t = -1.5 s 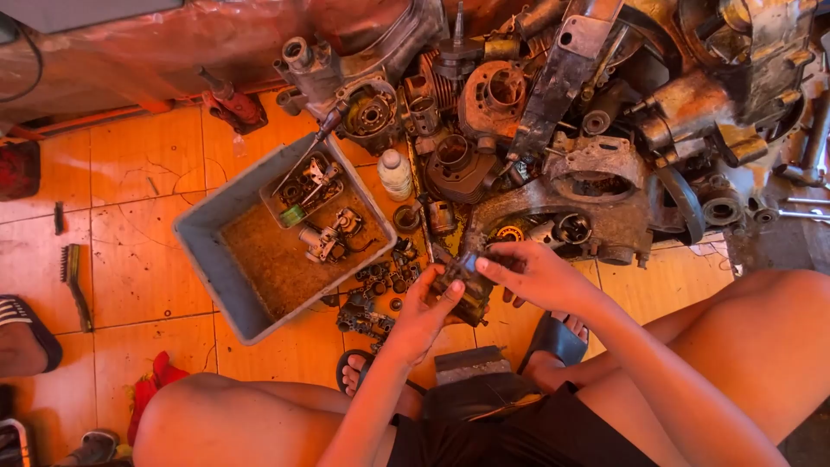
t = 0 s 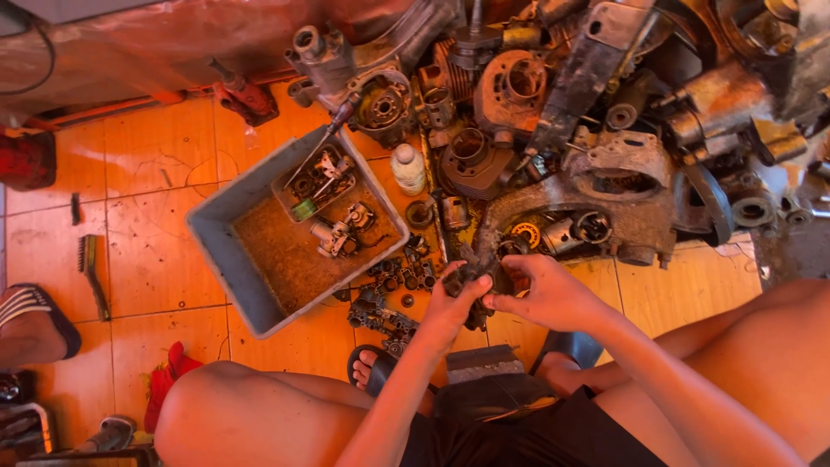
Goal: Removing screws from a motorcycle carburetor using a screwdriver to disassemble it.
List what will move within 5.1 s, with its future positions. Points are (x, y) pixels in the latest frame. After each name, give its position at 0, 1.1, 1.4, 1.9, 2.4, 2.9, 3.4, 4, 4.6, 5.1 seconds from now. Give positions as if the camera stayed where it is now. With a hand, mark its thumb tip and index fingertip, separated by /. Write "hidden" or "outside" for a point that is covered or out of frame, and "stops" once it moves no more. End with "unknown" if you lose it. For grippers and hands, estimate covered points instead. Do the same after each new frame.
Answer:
grey metal carburetor: (475, 282) (328, 227) (339, 230) (384, 228) (438, 253) (452, 267) (449, 265) (452, 266) (447, 242) (426, 202)
long screwdriver with dark handle: hidden hidden hidden (480, 207) (546, 319) (543, 317) (544, 314) (536, 320) (528, 289) (488, 254)
left hand: (489, 278)/(482, 273) (292, 213)/(330, 224) (299, 224)/(342, 225) (347, 219)/(393, 218) (420, 236)/(451, 247) (438, 247)/(455, 258) (436, 244)/(454, 255) (440, 245)/(455, 258) (436, 219)/(449, 231) (418, 176)/(424, 188)
right hand: (481, 303)/(496, 261) (366, 176)/(343, 163) (354, 199)/(346, 175) (493, 230)/(503, 205) (574, 351)/(587, 325) (572, 352)/(568, 338) (572, 353)/(569, 337) (562, 371)/(560, 346) (547, 342)/(553, 320) (542, 295)/(486, 264)

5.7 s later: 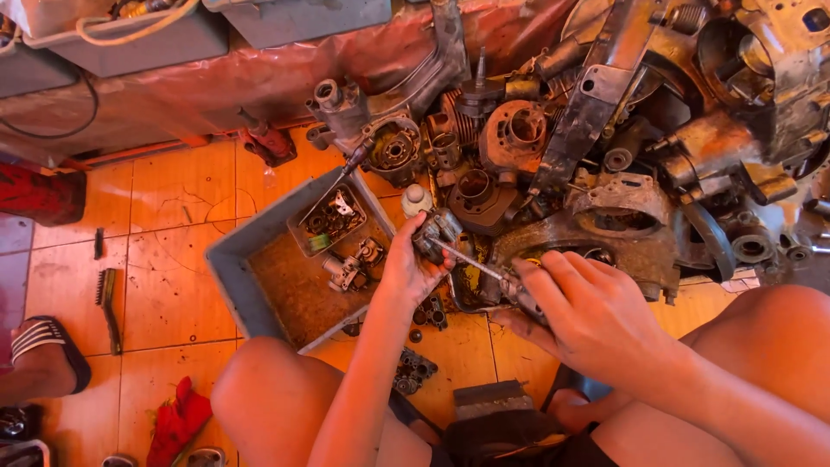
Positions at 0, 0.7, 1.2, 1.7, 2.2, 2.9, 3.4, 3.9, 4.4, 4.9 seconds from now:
long screwdriver with dark handle: (495, 276) (489, 291) (498, 288) (500, 287) (503, 290) (509, 292) stops
right hand: (498, 320)/(519, 272) (486, 364)/(514, 297) (518, 330)/(540, 309) (544, 343)/(528, 300) (510, 369)/(527, 279) (541, 343)/(536, 298) (525, 340)/(534, 293) (514, 371)/(539, 266) (527, 331)/(548, 293) (549, 341)/(544, 307)

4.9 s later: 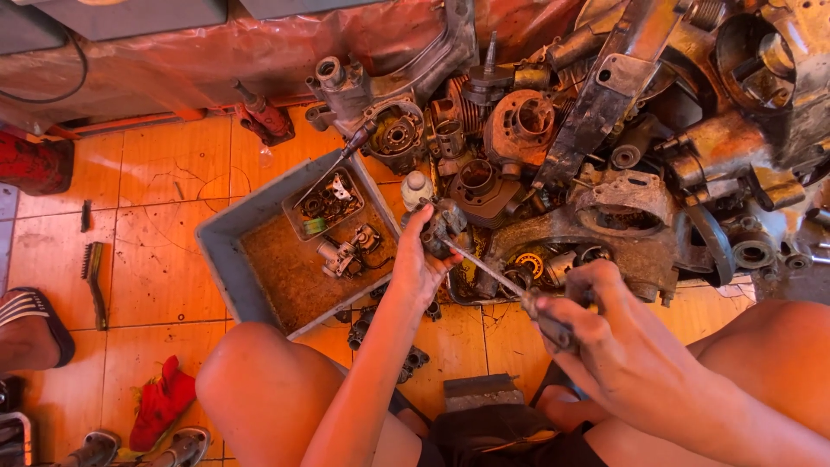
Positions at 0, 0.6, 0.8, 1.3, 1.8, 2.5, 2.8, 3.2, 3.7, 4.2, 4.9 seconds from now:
long screwdriver with dark handle: (515, 288) (520, 297) (517, 290) (525, 297) (526, 303) (545, 267) (513, 234) (495, 224) (491, 226) (477, 242) (478, 232)
left hand: (433, 205)/(441, 214) (435, 206)/(442, 213) (431, 208)/(440, 214) (432, 204)/(442, 211) (436, 208)/(448, 215) (428, 203)/(436, 208) (426, 198)/(455, 216) (440, 210)/(421, 221) (451, 217)/(419, 232) (452, 207)/(417, 226) (449, 213)/(416, 227)
right hand: (550, 338)/(548, 303) (504, 378)/(543, 262) (540, 339)/(546, 294) (543, 341)/(541, 309) (536, 349)/(558, 306) (572, 296)/(568, 270) (534, 294)/(509, 274) (475, 259)/(475, 269) (457, 263)/(465, 252) (476, 259)/(476, 261) (474, 260)/(471, 270)

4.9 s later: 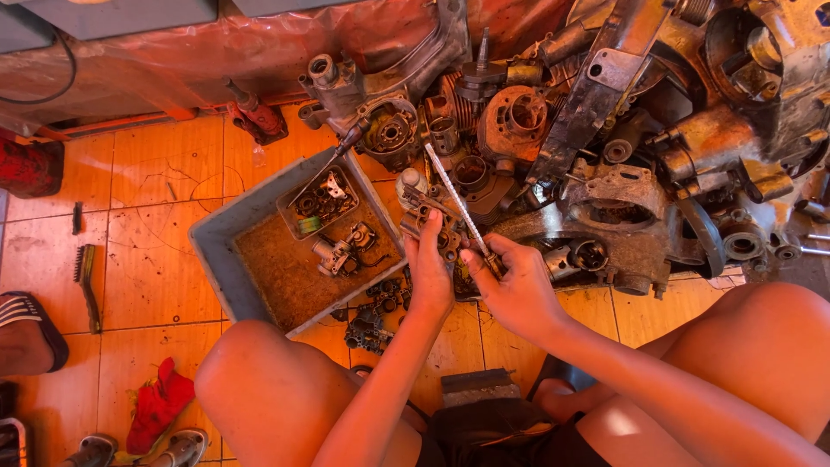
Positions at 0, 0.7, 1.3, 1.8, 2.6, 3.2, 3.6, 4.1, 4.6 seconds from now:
grey metal carburetor: (437, 227) (407, 212) (356, 215) (369, 212) (383, 222) (375, 220) (368, 215) (365, 220) (370, 216)
long screwdriver with dark handle: (471, 227) (552, 174) (525, 223) (473, 330) (478, 318) stops
left hand: (442, 210)/(410, 224) (384, 198)/(412, 198) (325, 204)/(361, 206) (354, 209)/(381, 200) (377, 216)/(391, 222) (367, 214)/(382, 217) (364, 210)/(378, 210) (362, 215)/(373, 217) (363, 210)/(379, 211)
right hand: (467, 256)/(465, 266) (533, 208)/(532, 214) (510, 247)/(510, 261) (496, 347)/(473, 326) (443, 197)/(439, 193) (434, 203)/(438, 210) (437, 207)/(439, 209) (437, 204)/(437, 209) (437, 199)/(442, 190)

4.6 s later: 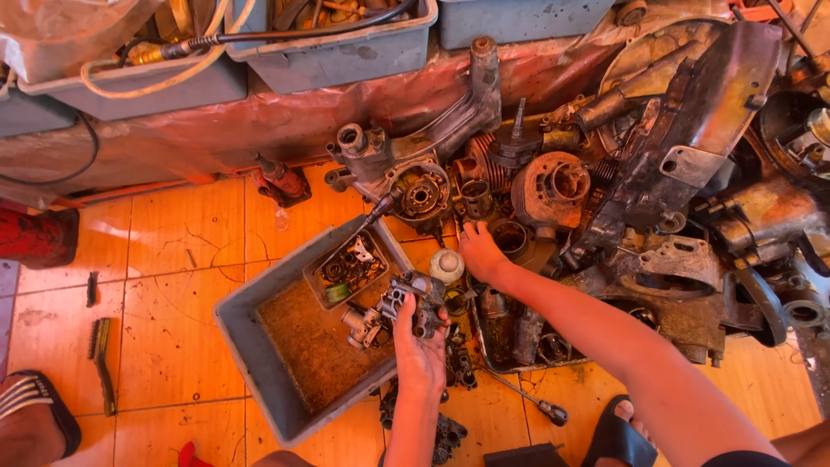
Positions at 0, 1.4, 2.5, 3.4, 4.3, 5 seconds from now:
grey metal carburetor: (418, 302) (342, 320) (483, 364) (499, 354) (501, 356) (505, 358)
long screwdriver with dark handle: (525, 396) hidden (717, 453) (705, 415) outside outside
left hand: (411, 298)/(425, 294) (320, 324)/(340, 301) (466, 345)/(451, 358) (529, 371)/(493, 369) (513, 366)/(512, 325) (520, 373)/(524, 341)
right hand: (466, 255)/(470, 246) (402, 298)/(403, 299) (676, 437)/(668, 443) (713, 381)/(721, 359) (714, 457)/(729, 444) outside

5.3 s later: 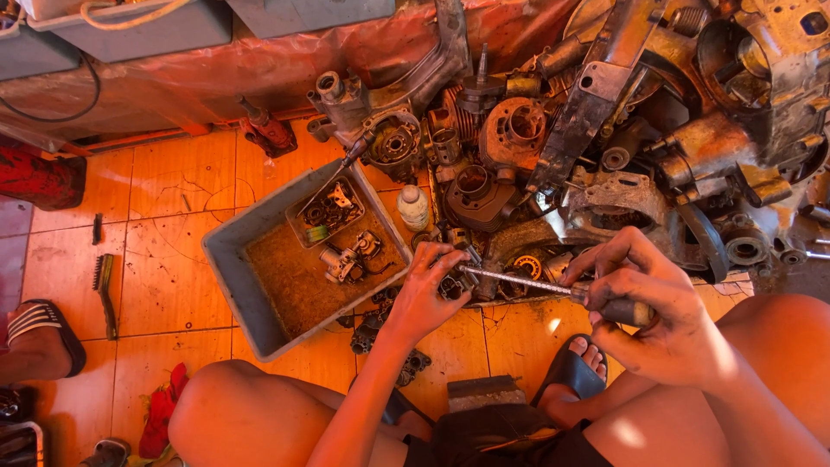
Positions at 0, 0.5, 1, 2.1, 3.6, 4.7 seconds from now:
grey metal carburetor: (454, 272) (461, 278) (463, 283) (457, 281) (432, 287) (442, 267)
long screwdriver with dark handle: (563, 291) (567, 289) (570, 300) (541, 281) (513, 294) (493, 268)
left hand: (471, 290)/(468, 256) (477, 296)/(474, 261) (474, 303)/(478, 264) (464, 301)/(471, 262) (422, 302)/(444, 268) (442, 284)/(455, 252)
right hand: (586, 317)/(592, 316) (595, 310)/(606, 314) (588, 347)/(583, 321) (537, 321)/(565, 254) (546, 302)/(547, 310) (533, 295)/(526, 281)

